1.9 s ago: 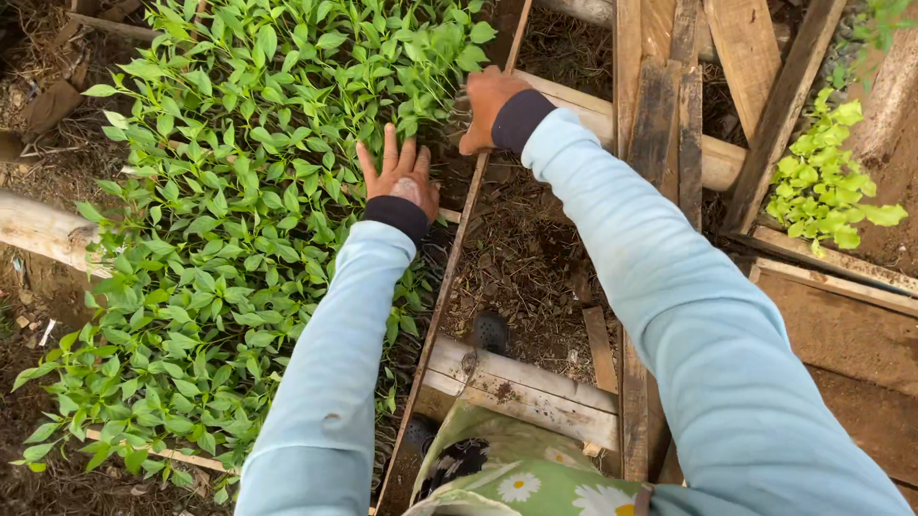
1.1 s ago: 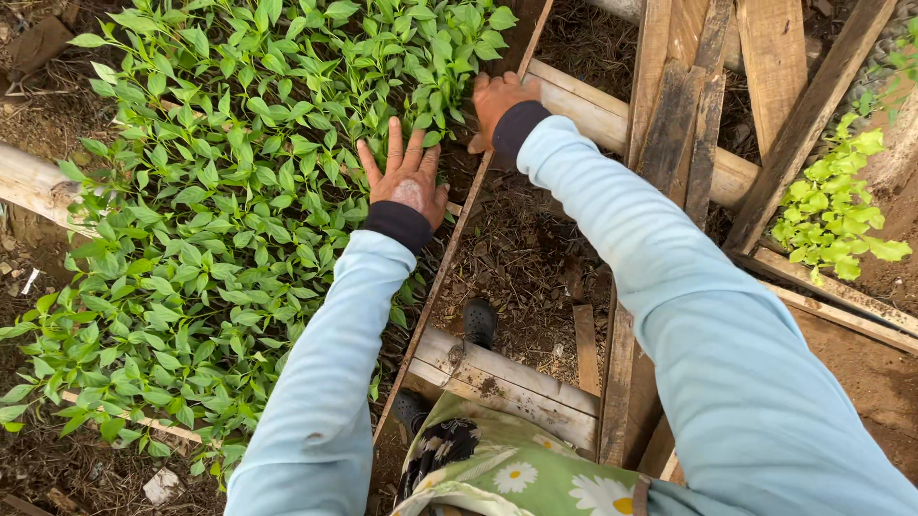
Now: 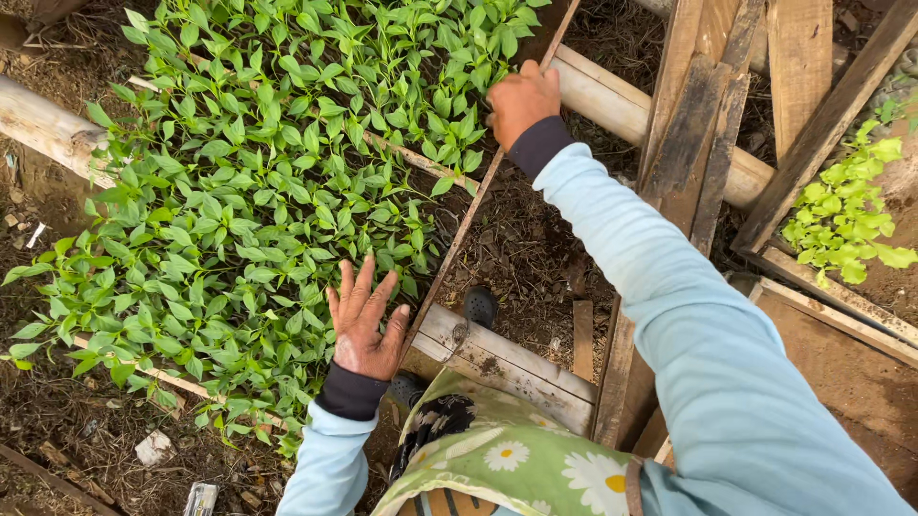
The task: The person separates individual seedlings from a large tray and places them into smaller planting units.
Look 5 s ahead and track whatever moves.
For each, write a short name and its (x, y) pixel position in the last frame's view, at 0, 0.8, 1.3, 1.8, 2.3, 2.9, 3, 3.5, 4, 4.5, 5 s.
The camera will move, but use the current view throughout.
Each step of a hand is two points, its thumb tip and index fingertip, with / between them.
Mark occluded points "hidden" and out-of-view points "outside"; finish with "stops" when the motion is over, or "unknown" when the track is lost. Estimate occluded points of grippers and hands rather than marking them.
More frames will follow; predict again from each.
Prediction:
left hand: (402, 308)/(396, 276) (408, 321)/(405, 291) (403, 321)/(401, 294) (399, 327)/(398, 298) (371, 369)/(367, 339) (211, 474)/(201, 452) (149, 504)/(140, 479) outside outside outside outside
right hand: (486, 122)/(501, 117) (529, 70)/(524, 66) (523, 98)/(515, 90) (530, 48)/(535, 26) (537, 72)/(548, 63) (439, 68)/(450, 52) (306, 205)/(296, 196) (105, 344)/(118, 345) outside outside outside

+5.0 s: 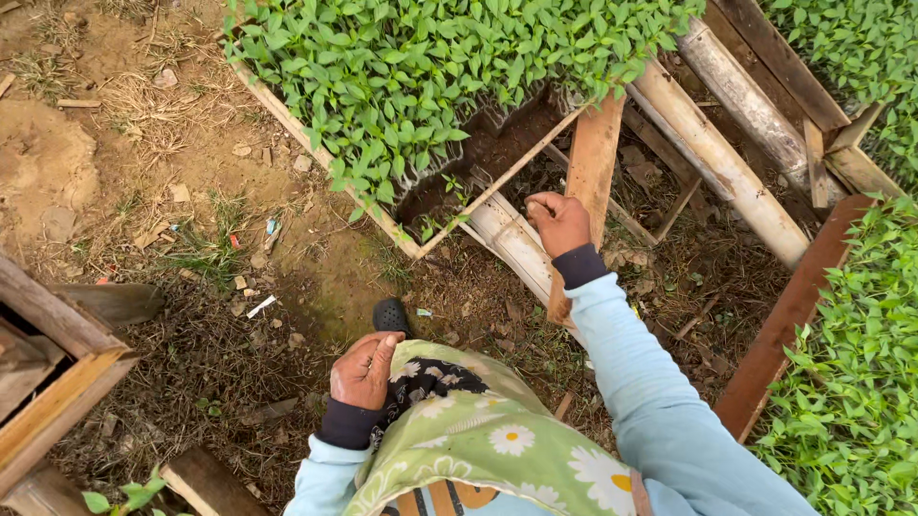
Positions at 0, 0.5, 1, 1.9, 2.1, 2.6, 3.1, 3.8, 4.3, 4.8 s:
bunch of seedlings in soil tubes: hidden hidden (481, 156) (457, 176) (457, 178) (449, 181) (399, 176) (434, 164) (449, 160) (469, 166)
left hand: (390, 337)/(402, 351) (433, 197)/(427, 231) (461, 138)/(478, 155) (436, 160)/(470, 158) (438, 160)/(465, 161) (432, 157)/(459, 161) (371, 157)/(407, 151) (416, 145)/(439, 143) (432, 136)/(457, 137) (426, 148)/(470, 159)
right hand: (535, 206)/(528, 202) (489, 136)/(506, 130) (476, 158)/(489, 154) (505, 118)/(511, 116) (503, 130)/(512, 129) (511, 113)/(514, 103) (489, 168)/(487, 168) (504, 120)/(516, 103) (510, 126)/(519, 117) (507, 135)/(516, 134)

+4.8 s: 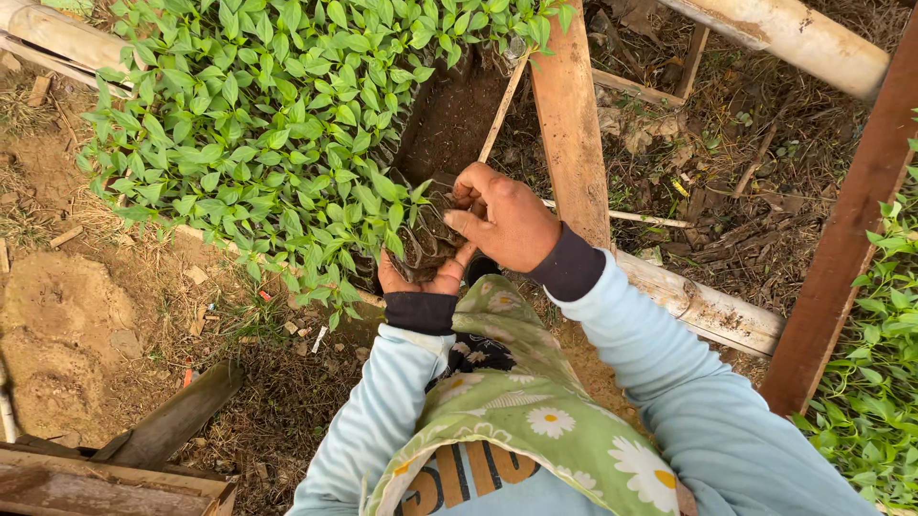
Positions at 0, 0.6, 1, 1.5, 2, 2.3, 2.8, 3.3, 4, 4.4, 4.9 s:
bunch of seedlings in soil tubes: (427, 241) (446, 245) (444, 240) (433, 222) (417, 231) (402, 230) (386, 281) (377, 295) (383, 291) (407, 269) (410, 303)
small seedling in soil tube: hidden hidden hidden hidden hidden hidden hidden hidden (408, 184) (416, 239) (419, 290)
brown soil tube: hidden hidden hidden (453, 192) (442, 162) (442, 173) (442, 183) hidden hidden hidden hidden
left hand: (375, 231)/(428, 205) (392, 240)/(441, 216) (409, 223)/(452, 211) (400, 221)/(421, 205) (371, 236)/(399, 206) (373, 232)/(392, 203) (357, 277)/(385, 241) (350, 290)/(375, 257) (350, 294)/(376, 258) (362, 275)/(389, 243) (371, 296)/(410, 266)
right hand: (451, 212)/(460, 199) (484, 200)/(481, 210) (477, 197)/(469, 204) (445, 229)/(432, 214) (477, 164)/(463, 173) (456, 153)/(441, 155) (435, 166)/(434, 165) (413, 175)/(417, 169) (419, 176)/(415, 186) (423, 221)/(423, 229) (416, 293)/(426, 283)

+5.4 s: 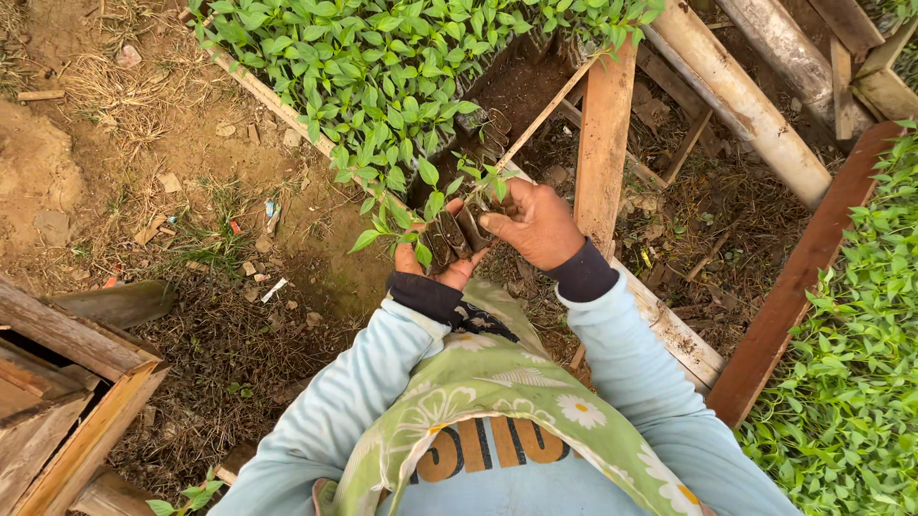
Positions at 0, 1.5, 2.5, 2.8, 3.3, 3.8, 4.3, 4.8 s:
bunch of seedlings in soil tubes: (445, 236) (414, 219) (413, 241) (417, 236) (413, 213) (461, 168) (541, 199) (712, 344)
small seedling in soil tube: (473, 222) (508, 111) (516, 99) stops
left hand: (401, 217)/(449, 203) (394, 206)/(417, 195) (381, 233)/(407, 210) (387, 233)/(410, 205) (386, 196)/(406, 178) (424, 156)/(454, 143) (511, 189)/(564, 194) (674, 311)/(704, 314)
right hand: (483, 217)/(486, 204) (515, 113)/(522, 105) (443, 132)/(446, 118) (446, 130)/(450, 119) (438, 132)/(451, 119) (478, 119)/(508, 138) (585, 187)/(590, 206) (763, 358)/(756, 375)

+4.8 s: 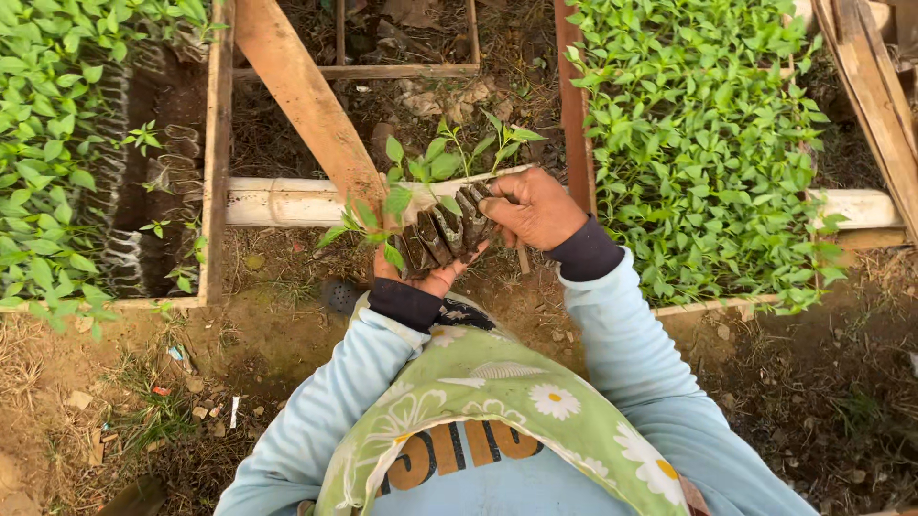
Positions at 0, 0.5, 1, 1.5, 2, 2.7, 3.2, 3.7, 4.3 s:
bunch of seedlings in soil tubes: (450, 222) (540, 224) (587, 224) (679, 222) (756, 271) (883, 267) outside outside outside
single seedling in soil tube: hidden hidden hidden (614, 253) (701, 297) (797, 305) (881, 299) (804, 317) (837, 281)
left hand: (404, 219)/(441, 196) (490, 221)/(525, 211) (534, 209)/(575, 215) (640, 235)/(633, 217) (724, 263)/(715, 251) (822, 278)/(816, 258) (911, 273)/(876, 243) (804, 284)/(773, 256) (823, 261)/(778, 250)
right hand: (483, 204)/(494, 222) (529, 243)/(591, 199) (562, 255)/(634, 215) (692, 254)/(729, 203) (773, 289)/(786, 241) outside outside outside outside

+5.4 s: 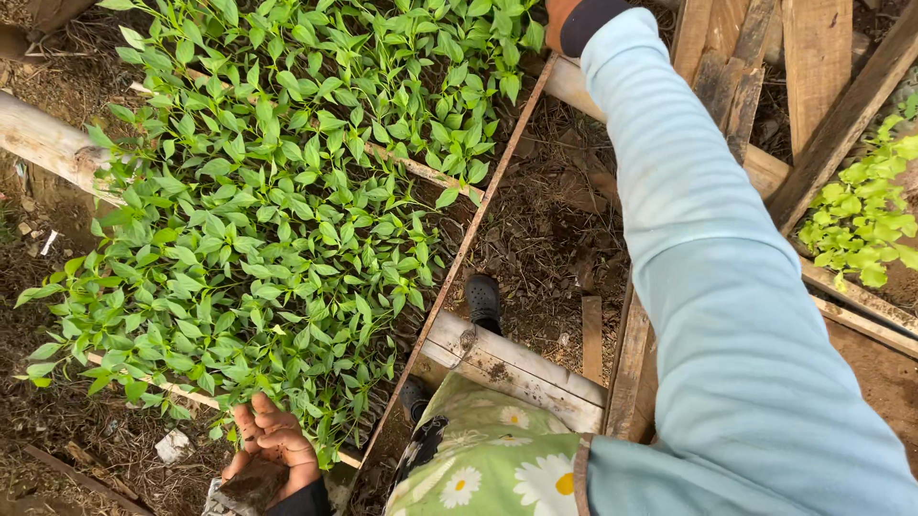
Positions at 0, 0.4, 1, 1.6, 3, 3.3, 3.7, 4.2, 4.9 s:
single seedling in soil tube: (247, 487) (253, 489) (269, 476) (276, 468) outside outside outside outside outside
left hand: (230, 460)/(237, 412) (236, 451)/(245, 406) (261, 433)/(259, 396) (268, 426)/(269, 384) outside outside outside outside outside

